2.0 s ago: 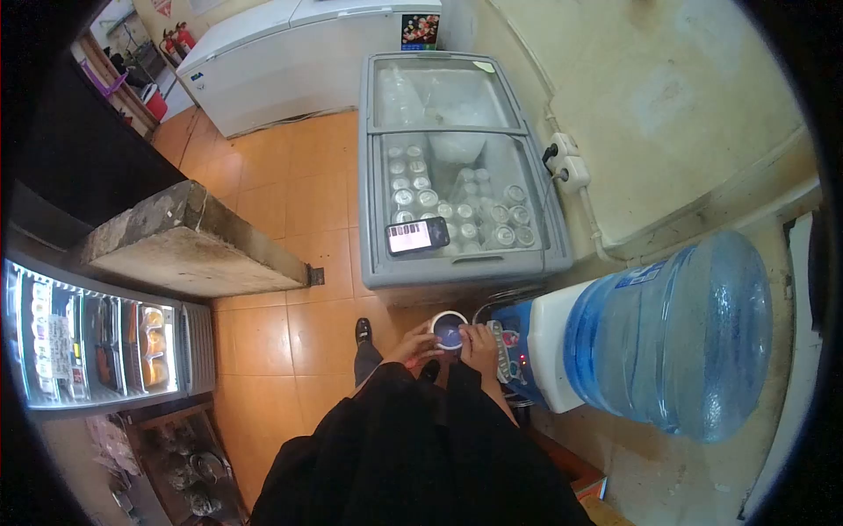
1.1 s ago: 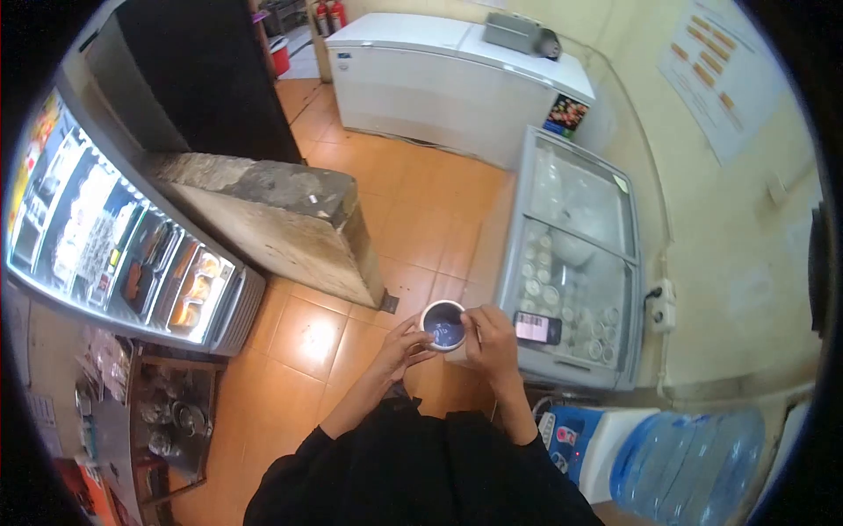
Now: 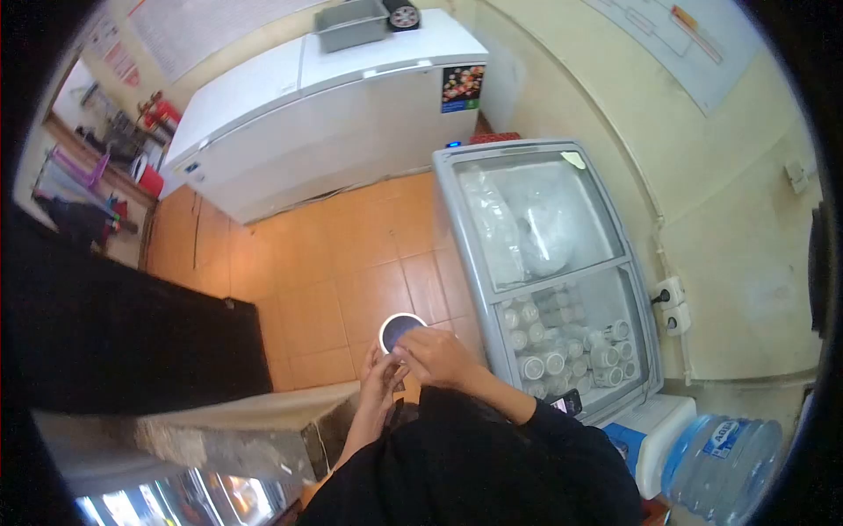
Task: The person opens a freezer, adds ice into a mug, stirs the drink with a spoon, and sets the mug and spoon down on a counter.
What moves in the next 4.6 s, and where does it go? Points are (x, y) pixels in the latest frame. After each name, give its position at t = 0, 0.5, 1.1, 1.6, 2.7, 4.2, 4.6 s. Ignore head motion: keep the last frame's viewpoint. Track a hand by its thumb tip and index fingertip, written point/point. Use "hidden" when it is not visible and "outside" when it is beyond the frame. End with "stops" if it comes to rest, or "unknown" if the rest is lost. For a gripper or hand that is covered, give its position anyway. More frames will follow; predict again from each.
white and orange mug: (403, 337) (423, 217) (443, 129) (469, 128) (524, 158) (559, 192) (558, 194)
metal spoon: (428, 340) (440, 216) (456, 131) (479, 127) (535, 159) (571, 194) (570, 197)
sliding glass freezer lid: (537, 221) (537, 221) (543, 219) (558, 268) (561, 298) (567, 325) (567, 325)
black smartphone: (566, 404) (566, 404) (566, 404) (566, 404) (566, 404) (581, 407) (591, 408)
left hand: (393, 356)/(379, 341) (406, 235)/(406, 230) (432, 123)/(431, 129) (458, 119)/(456, 129) (515, 146)/(513, 155) (555, 176)/(551, 185) (554, 179)/(549, 188)
right hand: (401, 352)/(405, 348) (445, 189)/(445, 192) (511, 154)/(514, 153) (527, 188)/(532, 187) (544, 227)/(550, 226) (543, 412)/(579, 427) (556, 410)/(574, 440)

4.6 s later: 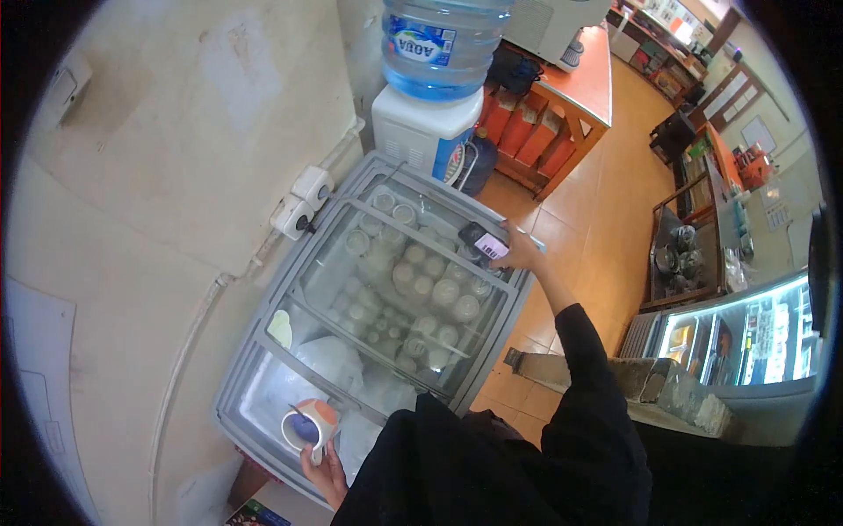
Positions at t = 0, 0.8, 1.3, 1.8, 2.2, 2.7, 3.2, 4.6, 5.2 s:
white and orange mug: (308, 426) (307, 437) (303, 449) (298, 460) (293, 467) (301, 468) (312, 464) (330, 465) (328, 467)
metal spoon: (298, 412) (300, 420) (296, 433) (291, 445) (284, 451) (291, 453) (304, 449) (323, 448) (321, 449)
sliding glass freezer lid: (393, 300) (393, 300) (393, 300) (386, 295) (388, 280) (404, 279) (414, 285) (415, 299) (415, 299)
black smartphone: (485, 242) (441, 310) (438, 315) (471, 283) stops
left hand: (306, 446)/(309, 436) (306, 457)/(308, 448) (299, 469)/(302, 459) (296, 480)/(299, 470) (294, 487)/(294, 475) (300, 489)/(301, 477) (308, 483)/(308, 469) (323, 484)/(329, 467) (321, 486)/(319, 470)
right hand: (494, 265)/(502, 223) (452, 339)/(465, 300) (442, 346)/(454, 308) (335, 400)/(332, 389) (346, 385)/(342, 375) (360, 361)/(362, 345) (455, 367)/(462, 354) (473, 400)/(491, 382) (472, 398)/(488, 379)

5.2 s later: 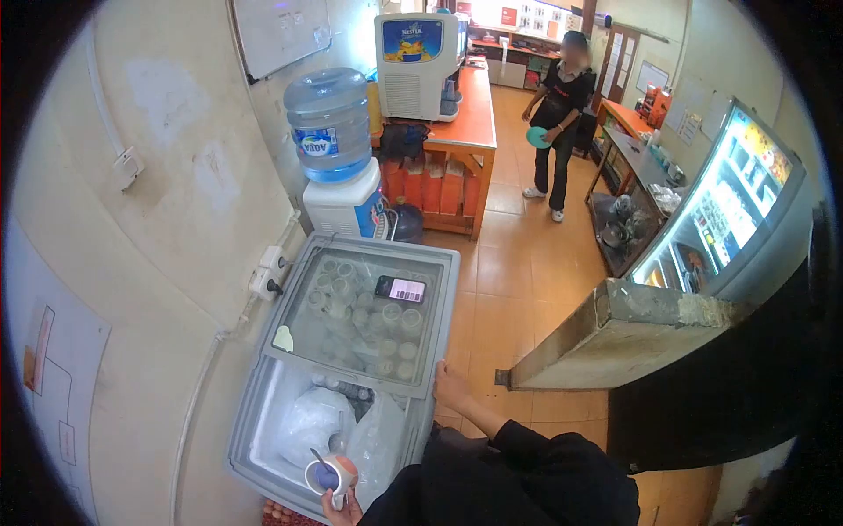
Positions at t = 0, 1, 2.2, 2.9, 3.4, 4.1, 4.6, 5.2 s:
white and orange mug: (329, 476) (340, 467) (340, 453) (338, 453) (345, 483) (332, 482) (336, 478) (343, 457)
metal spoon: (319, 459) (329, 451) (331, 437) (331, 437) (336, 468) (320, 476) (324, 469) (334, 443)
sliding glass freezer lid: (362, 314) (362, 314) (362, 314) (357, 312) (348, 337) (349, 353) (354, 333) (357, 326)
left hand: (325, 493)/(324, 484) (337, 485)/(336, 477) (342, 469)/(341, 465) (359, 477)/(343, 472) (342, 497)/(344, 492) (316, 460)/(317, 458) (318, 456)/(318, 453) (331, 449)/(330, 445)
right hand: (435, 380)/(443, 361) (435, 380)/(440, 362) (435, 378)/(444, 371) (357, 392)/(354, 372) (335, 394)/(343, 392) (331, 422)/(334, 416) (337, 402)/(339, 397) (388, 407)/(387, 401)

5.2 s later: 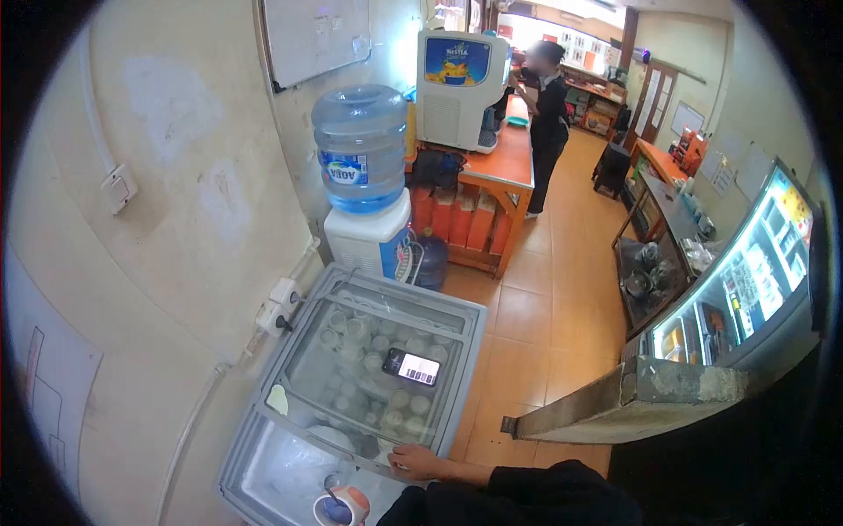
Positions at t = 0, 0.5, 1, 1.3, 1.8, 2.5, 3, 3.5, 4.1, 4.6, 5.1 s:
white and orange mug: (340, 509) outside outside outside outside outside outside outside outside stops
metal spoon: (332, 494) (358, 525) outside outside outside hidden hidden hidden hidden hidden hidden
sliding glass freezer lid: (369, 372) (351, 394) stops
metal ice scoop: hidden hidden (325, 494) (325, 494) (325, 494) (309, 471) (298, 455) (317, 437) (329, 451) (299, 494) (309, 500)
left hand: (328, 501)/(328, 494) outside outside outside outside outside outside outside outside outside outside
right hand: (393, 468)/(393, 462) outside outside outside (349, 495)/(348, 493) (333, 478)/(329, 470) (318, 461)/(301, 433) (325, 447)/(315, 431) (337, 461)/(332, 444) (310, 497)/(307, 483) (327, 478)/(331, 465)

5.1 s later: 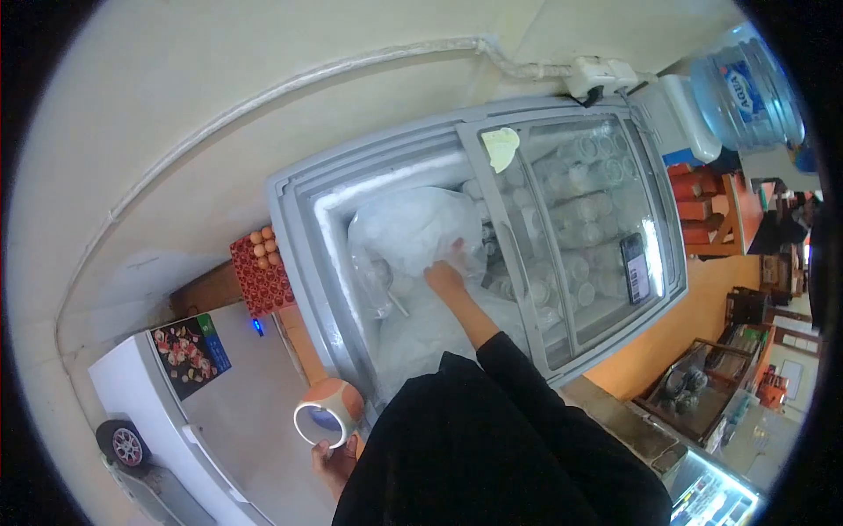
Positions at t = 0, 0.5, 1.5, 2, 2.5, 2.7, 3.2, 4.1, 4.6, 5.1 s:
white and orange mug: (327, 416) (332, 415) (309, 373) stops
handful of ice cubes: hidden hidden (393, 296) (301, 391) (307, 390) (289, 388) hidden hidden hidden hidden
left hand: (320, 442)/(320, 427) (325, 443)/(324, 427) (305, 400)/(302, 380) (312, 402)/(297, 379) (312, 401)/(297, 377) (315, 402)/(306, 381) (311, 402)/(301, 379) stops
right hand: (420, 267)/(434, 254) (411, 258)/(442, 236) (393, 297)/(388, 279) (325, 404)/(288, 393) (329, 394)/(291, 385) (317, 396)/(287, 384) (427, 280)/(432, 267) (430, 263)/(455, 248) (431, 254)/(443, 244) (436, 249)/(444, 245)

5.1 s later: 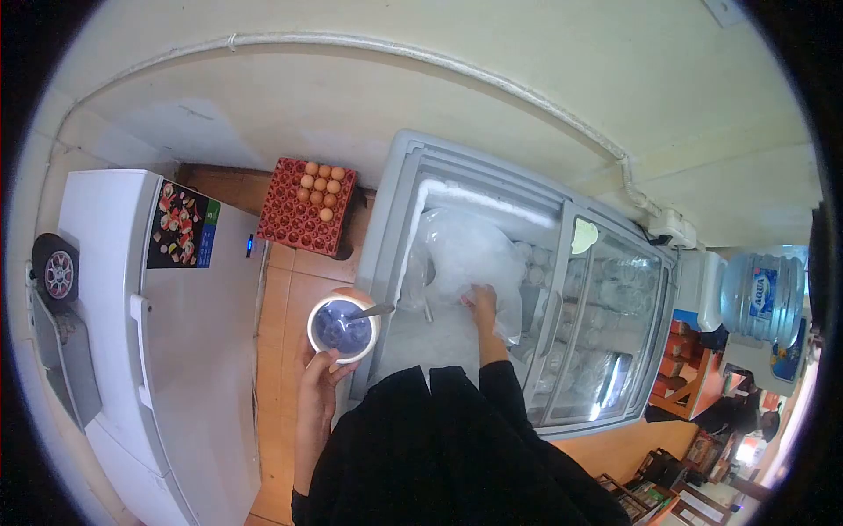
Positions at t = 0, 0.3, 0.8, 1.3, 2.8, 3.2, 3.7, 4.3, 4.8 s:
handful of ice cubes: hidden (474, 300) (442, 329) (439, 332) (347, 340) (346, 326) hidden hidden hidden
right hand: (475, 281)/(479, 281) (483, 280)/(475, 282) (447, 324)/(426, 315) (447, 321)/(420, 319) (343, 362)/(344, 324) (338, 354)/(344, 329) (460, 297)/(468, 292) (459, 290)/(471, 287) (462, 297)/(468, 298)

